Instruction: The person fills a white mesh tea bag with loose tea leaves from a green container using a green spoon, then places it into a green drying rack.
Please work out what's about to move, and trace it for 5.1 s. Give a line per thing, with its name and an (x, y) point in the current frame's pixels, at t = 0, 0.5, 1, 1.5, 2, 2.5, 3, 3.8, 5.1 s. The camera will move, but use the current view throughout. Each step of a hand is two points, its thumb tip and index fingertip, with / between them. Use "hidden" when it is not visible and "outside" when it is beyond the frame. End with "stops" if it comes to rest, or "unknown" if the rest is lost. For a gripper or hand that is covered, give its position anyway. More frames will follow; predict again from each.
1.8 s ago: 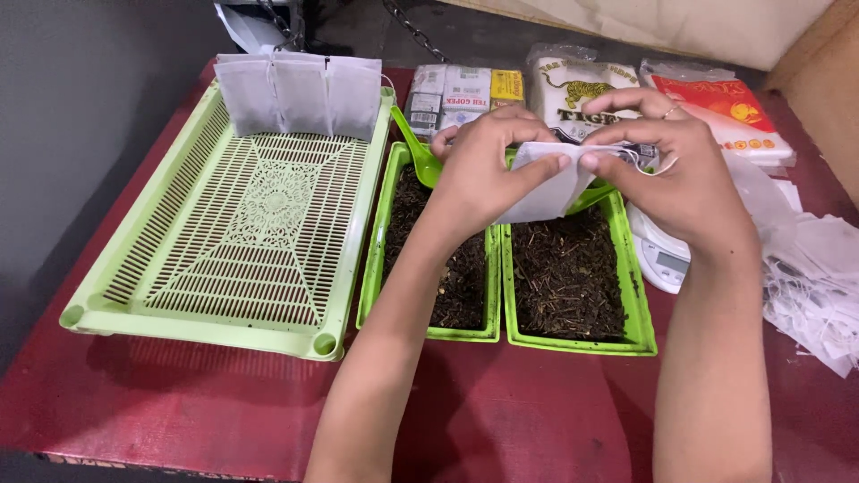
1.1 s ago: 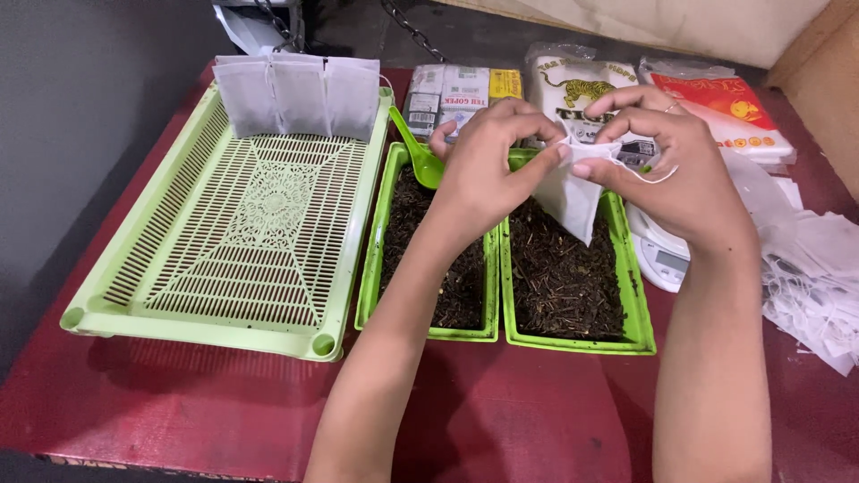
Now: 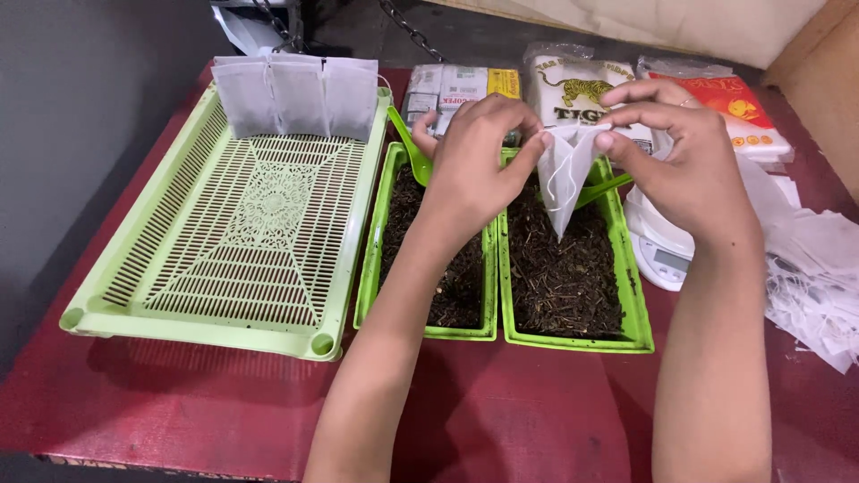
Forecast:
white mesh tea bag: (565, 174) (568, 170) (565, 175) (562, 170) (568, 182) (567, 176) (560, 153) stops
green plastic spoon: (595, 192) (595, 192) (595, 192) (595, 192) (595, 192) (595, 192) (595, 192) (568, 190) (604, 208)
left hand: (542, 135)/(536, 149) (565, 150)/(561, 145) (557, 152)/(557, 147) (585, 198)/(564, 135) (591, 212)/(575, 169) (574, 230)/(548, 197) (536, 200)/(515, 190) (536, 198)/(520, 186) (533, 201)/(519, 183)
right hand: (597, 137)/(596, 129) (594, 135)/(593, 127) (584, 153)/(583, 134) (587, 145)/(590, 135) (587, 149)/(601, 137) (597, 146)/(610, 130) (614, 153)/(625, 131) (605, 159)/(613, 157) (660, 196)/(645, 180)

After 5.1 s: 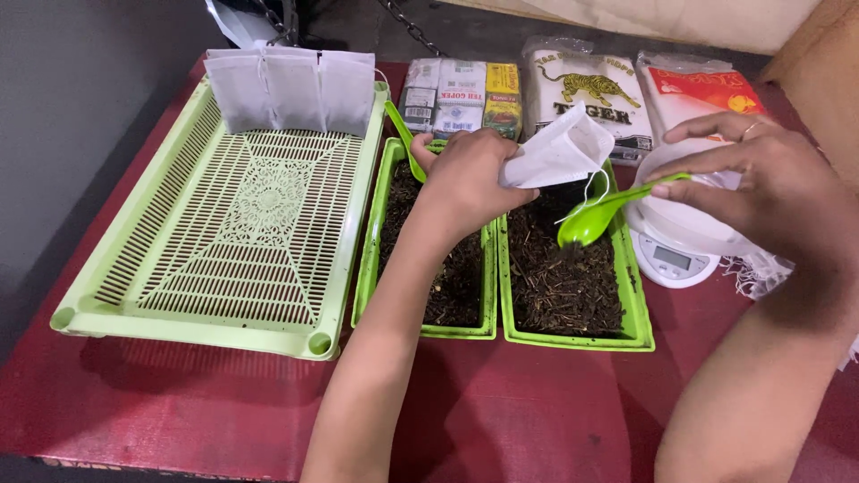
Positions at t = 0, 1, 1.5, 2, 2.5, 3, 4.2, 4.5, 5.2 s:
white mesh tea bag: (561, 152) (561, 150) (560, 151) (546, 158) (521, 171) (551, 188) (549, 175) (539, 160) (535, 145)
green plastic spoon: (611, 208) (568, 191) (599, 193) (626, 178) (659, 161) (654, 154) (635, 116) (674, 90) (582, 198)
left hand: (533, 198)/(519, 180) (530, 192)/(515, 181) (530, 192)/(517, 180) (506, 190)/(495, 182) (457, 185)/(470, 189) (505, 217)/(497, 210) (540, 220)/(512, 205) (521, 202)/(500, 195) (523, 190)/(501, 183)
right hand: (662, 193)/(647, 177) (612, 172)/(607, 162) (639, 159)/(632, 160) (678, 133)/(674, 133) (744, 94)/(730, 118) (734, 90)/(725, 119) (728, 84)/(711, 78) (792, 60)/(775, 61) (617, 177)/(629, 197)

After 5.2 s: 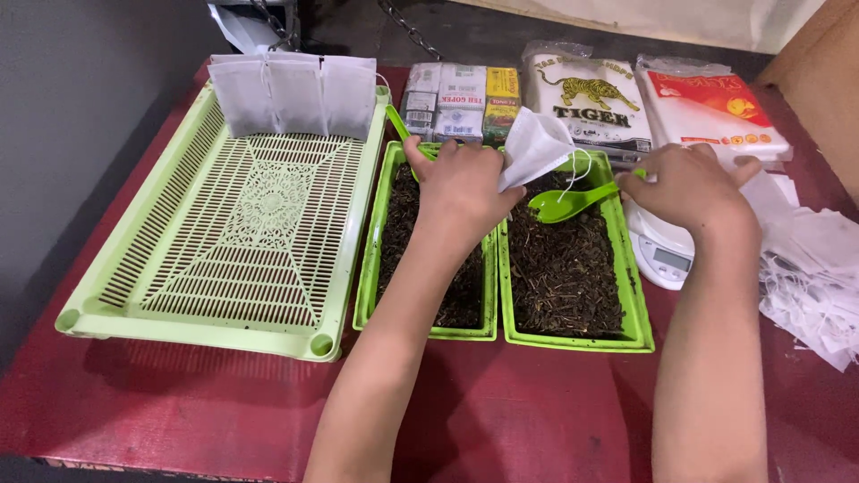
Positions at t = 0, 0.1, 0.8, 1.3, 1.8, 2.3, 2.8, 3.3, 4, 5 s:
white mesh tea bag: (534, 148) (533, 145) (541, 134) (557, 143) (567, 136) (569, 123) (591, 107) (585, 104) (601, 145) (586, 144)
left hand: (523, 192)/(501, 186) (526, 188)/(503, 189) (546, 190)/(507, 176) (548, 199)/(520, 149) (560, 194)/(527, 186) (562, 183)/(525, 185) (554, 176)/(542, 179) (564, 164)/(547, 171) (564, 194)/(555, 178) (556, 163)/(546, 172)
right hand: (616, 179)/(628, 199) (614, 182)/(625, 181) (558, 148)/(556, 142) (604, 130)/(606, 128) (621, 122)/(622, 127) (569, 180)/(560, 171) (579, 166)/(571, 152) (572, 170)/(568, 153) (578, 163)/(584, 114) (571, 162)/(573, 147)

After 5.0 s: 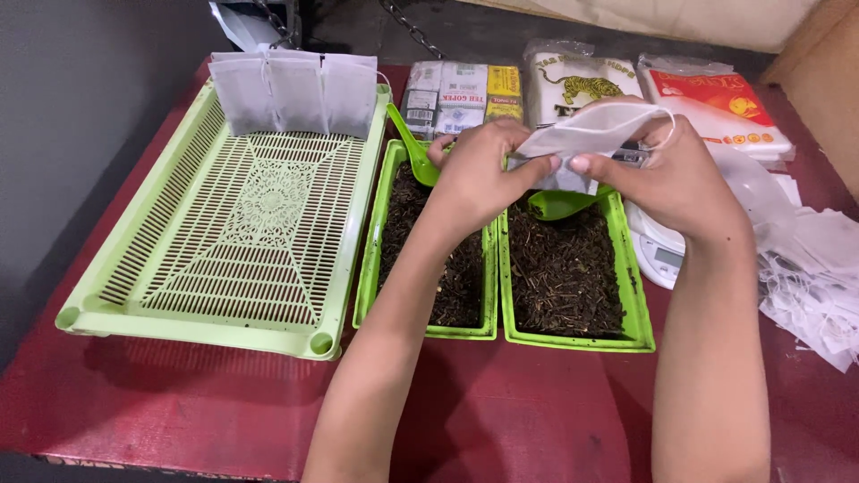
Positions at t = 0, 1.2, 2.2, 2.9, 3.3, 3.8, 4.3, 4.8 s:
white mesh tea bag: (587, 141) (579, 158) (575, 175) (545, 162) (549, 164) (566, 180) (561, 186) (554, 189)
left hand: (557, 160)/(546, 170) (590, 189)/(553, 172) (570, 149)/(529, 118) (533, 130)/(537, 127) (539, 139)/(540, 134) (567, 160)/(555, 149) (550, 153)/(549, 157) (557, 167)/(557, 153)
right hand: (572, 159)/(574, 145) (586, 152)/(587, 145) (578, 144)/(597, 143) (605, 158)/(594, 142) (591, 164)/(580, 139) (584, 155)/(592, 152) (585, 154)/(602, 155) (582, 158)/(580, 155)

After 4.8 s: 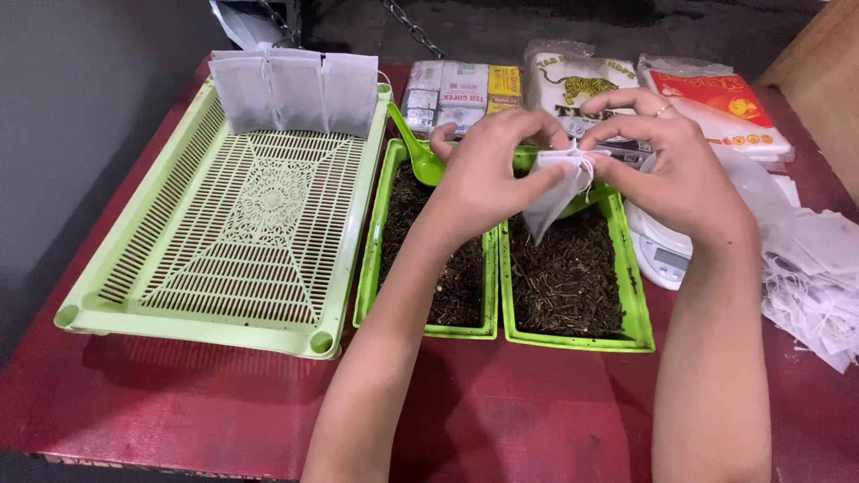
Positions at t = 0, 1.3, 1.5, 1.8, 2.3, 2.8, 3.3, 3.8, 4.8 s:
white mesh tea bag: (556, 189) (557, 154) (559, 155) (559, 155) (559, 158) (558, 160) (535, 161) (531, 172) (545, 152)
green plastic spoon: (587, 199) (582, 200) (579, 194) (605, 176) (563, 195) (578, 197) (630, 159) (644, 142) (640, 76)
left hand: (559, 167)/(559, 152) (529, 202)/(510, 172) (530, 202)/(511, 173) (529, 203)/(511, 170) (526, 205)/(513, 176) (524, 203)/(511, 177) (485, 199)/(486, 186) (493, 219)/(481, 200) (549, 205)/(510, 189)
right hand: (583, 158)/(582, 155) (615, 187)/(629, 193) (617, 170)/(623, 166) (608, 156)/(609, 148) (608, 173)/(607, 169) (645, 165)/(620, 163) (701, 115)/(690, 124) (740, 89)/(730, 101) (751, 62)/(733, 68)

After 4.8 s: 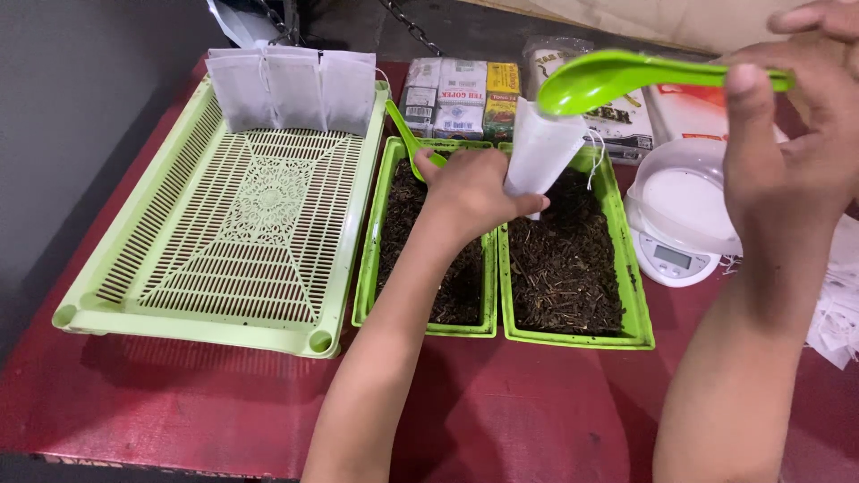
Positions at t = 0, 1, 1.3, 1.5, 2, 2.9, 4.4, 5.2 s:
white mesh tea bag: (542, 150) (542, 125) (546, 125) (566, 132) (578, 110) (592, 93) (579, 116) (592, 123)
green plastic spoon: (636, 72) (571, 195) stops
left hand: (547, 203)/(507, 187) (553, 178)/(510, 173) (556, 176)/(517, 178) (579, 188)/(526, 192) (582, 172)/(550, 162) (558, 159)/(563, 166) (567, 166)/(547, 168) (574, 182)/(553, 163)
right hand: (749, 58)/(731, 64) (603, 174)/(618, 183) (577, 164)/(603, 169) (572, 167)/(578, 152) (621, 130)/(628, 124) (580, 144)/(581, 144) (573, 176)/(569, 169) (587, 134)/(600, 138)

